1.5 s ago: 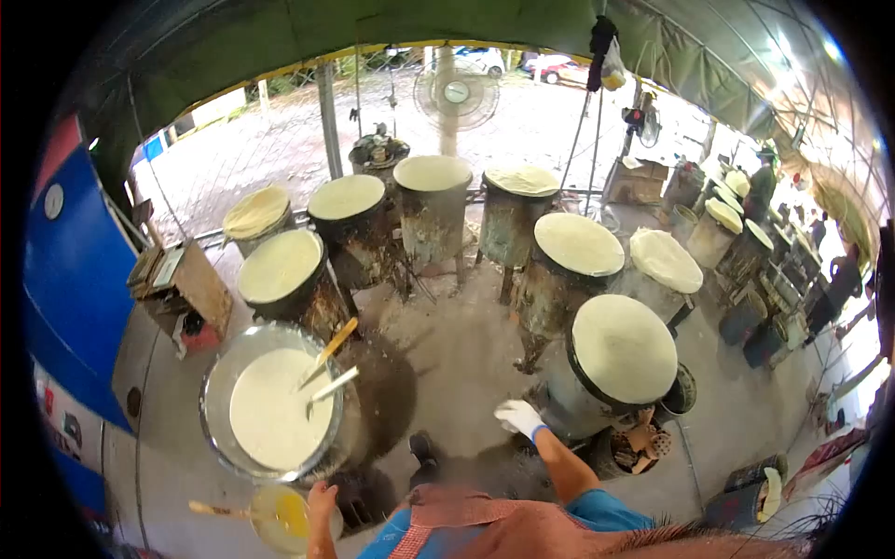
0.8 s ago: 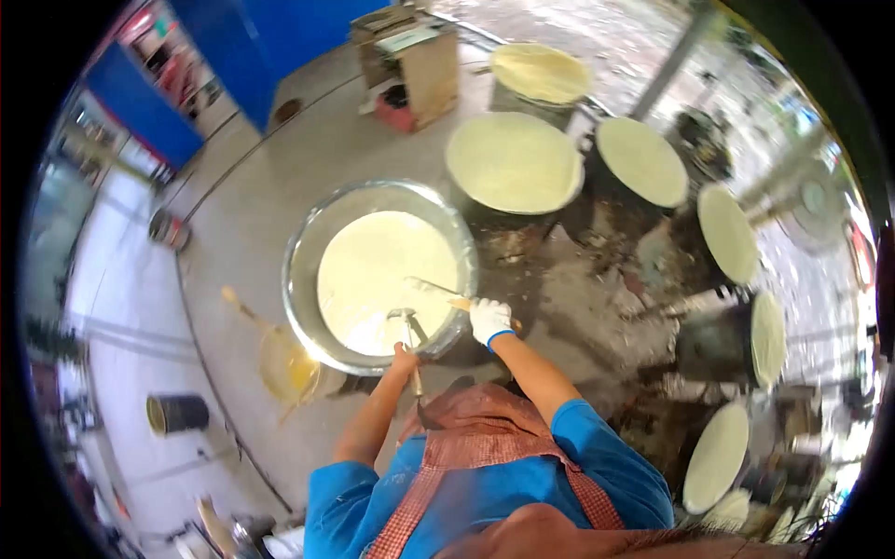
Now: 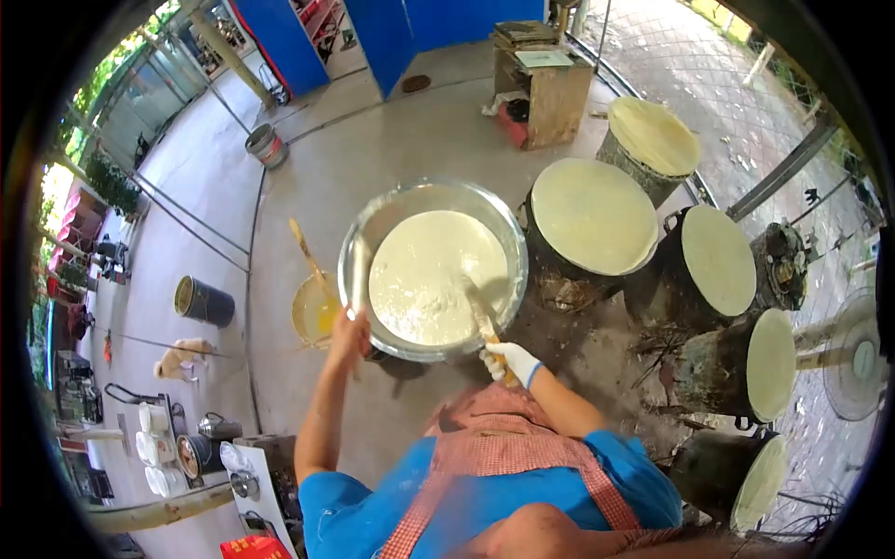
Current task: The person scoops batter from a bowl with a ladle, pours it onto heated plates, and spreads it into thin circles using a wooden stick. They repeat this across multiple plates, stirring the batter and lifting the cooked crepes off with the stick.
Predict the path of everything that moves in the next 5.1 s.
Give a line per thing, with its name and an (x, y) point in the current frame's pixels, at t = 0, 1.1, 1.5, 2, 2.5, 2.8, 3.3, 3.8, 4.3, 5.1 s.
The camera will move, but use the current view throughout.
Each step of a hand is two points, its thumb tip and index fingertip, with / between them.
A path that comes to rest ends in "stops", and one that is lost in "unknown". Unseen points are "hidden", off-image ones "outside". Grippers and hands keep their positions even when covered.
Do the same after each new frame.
metal ladle with pale handle: (358, 286) (714, 414) (699, 404) (712, 425) (709, 474) (710, 482) (711, 463) (690, 362) (697, 358) (709, 370)
flat wooden spreading stick: (484, 321) (750, 452) (780, 440) hidden hidden outside outside (776, 378) (813, 384) (821, 356)
thin round crepe: (759, 484) (759, 484) (761, 486) (770, 533) outside outside stops
left hand: (363, 308)/(362, 303) (695, 424)/(694, 427) (693, 392)/(682, 400) (713, 409)/(702, 416) (705, 480)/(694, 486) (705, 490)/(695, 495) (706, 463)/(703, 471) (686, 364)/(679, 370) (691, 365)/(688, 370) (703, 384)/(700, 385)
right hand: (488, 343)/(484, 356) (716, 486)/(718, 490) (756, 469)/(756, 473) outside outside outside outside (754, 413)/(757, 418) (787, 410)/(790, 415) (795, 397)/(804, 392)

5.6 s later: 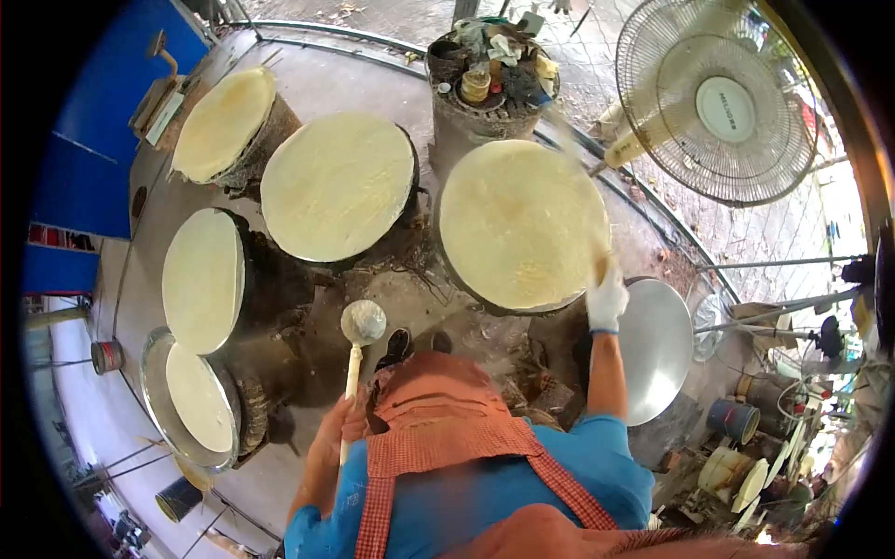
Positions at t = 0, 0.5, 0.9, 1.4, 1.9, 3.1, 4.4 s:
metal ladle with pale handle: (354, 368) (357, 394) (346, 388) (292, 393) (218, 431) (200, 424) (206, 463)
flat wooden spreading stick: (585, 203) (433, 294) (572, 112) (539, 24) hidden hidden (203, 339)
thin round crepe: (523, 224) (522, 220) (560, 187) (595, 146) (271, 122) (217, 125) (217, 125)
left hand: (348, 396)/(361, 386) (353, 419)/(357, 415) (343, 418)/(354, 410) (292, 419)/(303, 409) (230, 455)/(232, 445) (212, 441)/(209, 428) (217, 478)/(214, 468)
right hand: (591, 271)/(609, 256) (518, 297)/(520, 281) (626, 195)/(631, 184) (654, 97)/(661, 88) (204, 62)/(217, 49) (211, 187)/(213, 178) (238, 363)/(225, 346)

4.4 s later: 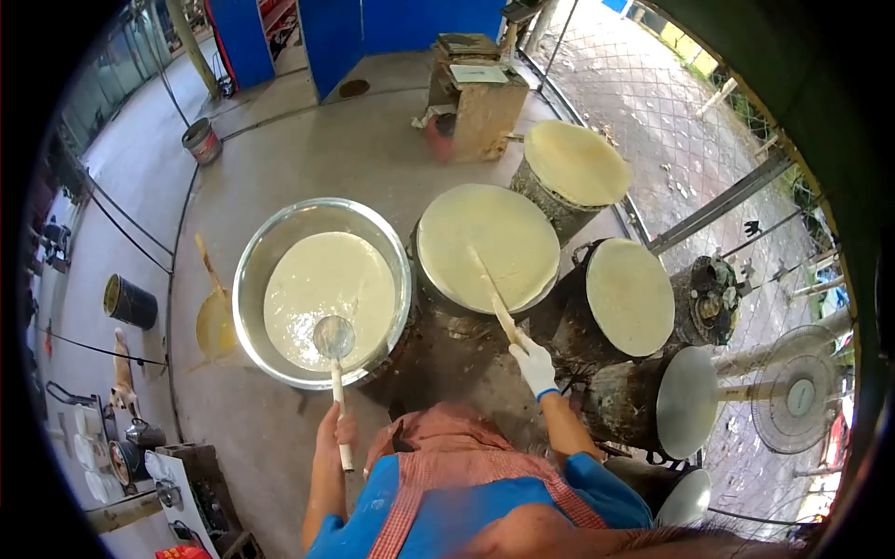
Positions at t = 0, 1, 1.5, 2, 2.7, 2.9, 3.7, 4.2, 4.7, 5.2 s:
metal ladle with pale handle: (337, 379) (349, 386) (349, 385) (302, 351) (299, 347) (247, 304) (251, 287) (530, 295) (696, 410) (708, 387)
flat wooden spreading stick: (495, 296) (492, 286) (450, 302) (374, 322) (354, 350) (343, 311) (359, 315) (561, 377) (672, 473) (705, 452)
left hand: (333, 403)/(344, 393) (344, 408)/(352, 404) (346, 409)/(362, 399) (307, 366)/(309, 365) (297, 349)/(305, 351) (243, 324)/(256, 321) (243, 322)/(248, 322) (493, 324)/(503, 324) (684, 413)/(684, 420) (687, 387)/(705, 381)
right hand: (514, 347)/(521, 325) (508, 337)/(513, 324) (497, 361)/(491, 341) (418, 337)/(430, 333) (390, 376)/(404, 368) (390, 342)/(398, 324) (419, 373)/(426, 355) (560, 451)/(569, 441) (640, 526)/(644, 526) (681, 481)/(686, 478)

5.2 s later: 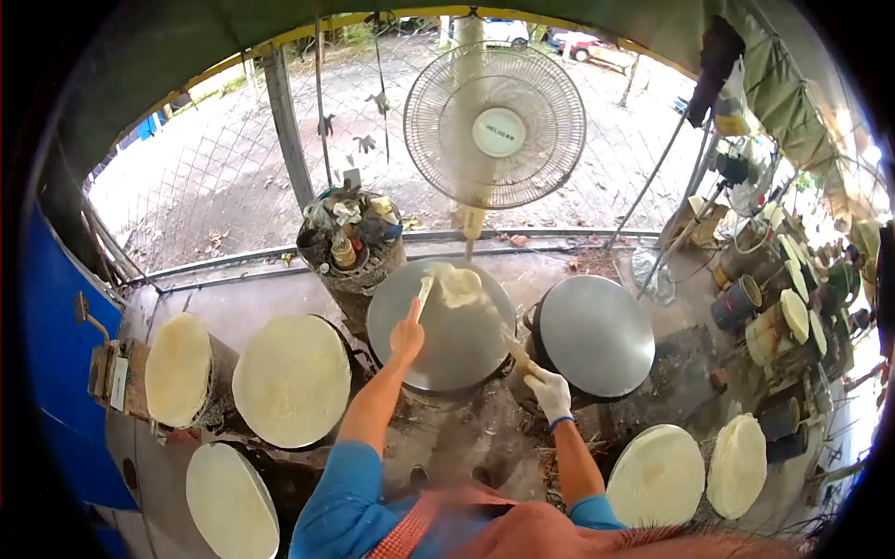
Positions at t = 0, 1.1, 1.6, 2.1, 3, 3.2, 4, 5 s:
metal ladle with pale handle: (424, 293) (362, 395) (363, 400) (370, 454) (371, 488) (378, 491) (344, 508) (342, 511)
flat wooden spreading stick: (503, 328) (455, 312) (454, 312) (455, 274) (420, 306) (441, 342) (438, 397) (468, 392)
left hand: (412, 328)/(413, 298) (358, 430)/(351, 405) (371, 446)/(354, 423) (388, 486)/(372, 471) (395, 511)/(379, 500) (401, 514)/(383, 502) (360, 541)/(345, 520) (359, 547)/(350, 529)
right hand: (530, 377)/(532, 362) (464, 353)/(465, 349) (489, 340)/(485, 337) (495, 306)/(490, 304) (478, 310)/(472, 310) (499, 327)/(491, 328) (471, 442)/(469, 428) (479, 421)/(482, 414)

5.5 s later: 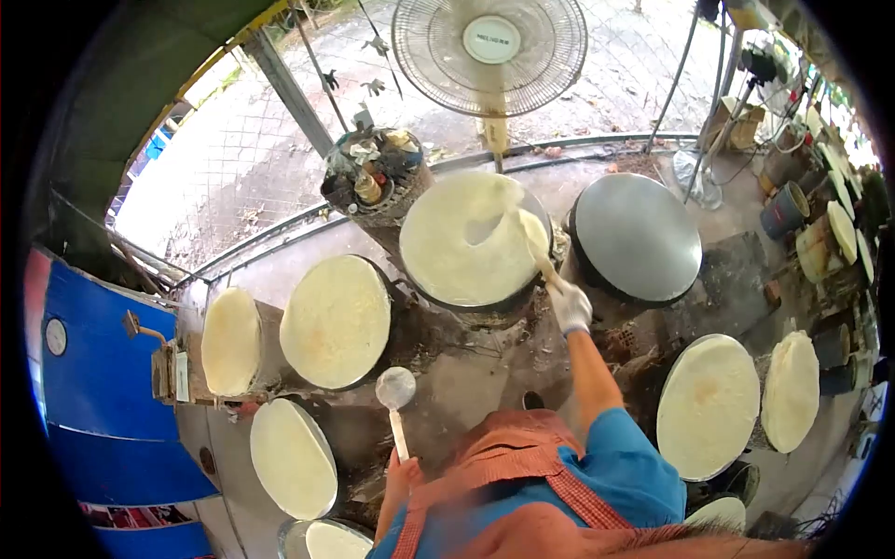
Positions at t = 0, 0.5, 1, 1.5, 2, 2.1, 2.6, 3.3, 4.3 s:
metal ladle with pale handle: (397, 423) (417, 410) (390, 413) (394, 363) (441, 286) (451, 285) (428, 358) (409, 492) (515, 439)
flat wooden spreading stick: (540, 254) (527, 196) (499, 261) (505, 250) (515, 282) (501, 291) (477, 313) (424, 299) (670, 329)
left hand: (415, 456)/(407, 441) (436, 442)/(429, 434) (405, 436)/(399, 431) (403, 381)/(399, 388) (461, 298)/(450, 294) (461, 299)/(459, 295) (426, 375)/(437, 368) (420, 506)/(425, 508) (494, 448)/(515, 452)
right hand: (543, 290)/(547, 281) (549, 232)/(545, 232) (526, 301)/(525, 295) (543, 274)/(540, 262) (546, 317)/(545, 300) (530, 328)/(530, 312) (524, 359)/(530, 335) (473, 349)/(482, 330) (664, 389)/(681, 393)

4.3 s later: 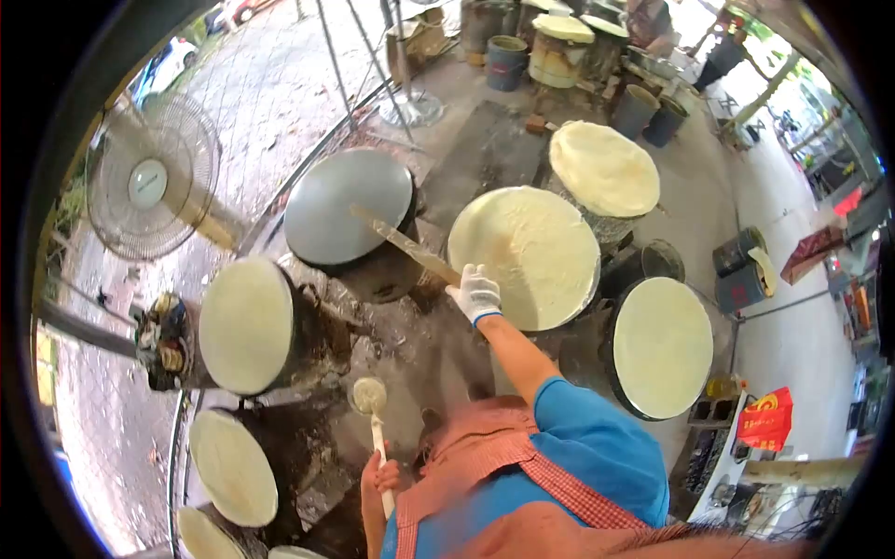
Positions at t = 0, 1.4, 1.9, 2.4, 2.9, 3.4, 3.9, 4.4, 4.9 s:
metal ladle with pale handle: (378, 433) (403, 382) (399, 396) (413, 537) outside outside hidden outside outside
flat wooden spreading stick: (406, 246) (687, 172) (663, 161) (310, 359) outside outside hidden outside (337, 550)
thin round crepe: (523, 257) (608, 159) (601, 168) stops
left hand: (373, 453)/(387, 442) (400, 394)/(417, 382) (399, 419)/(410, 404) (426, 535)/(430, 531) outside outside unknown
right hand: (452, 287)/(471, 274) (650, 192)/(648, 194) (641, 202)/(648, 215) (364, 350)/(364, 349) outside outside outside outside (387, 521)/(381, 508)

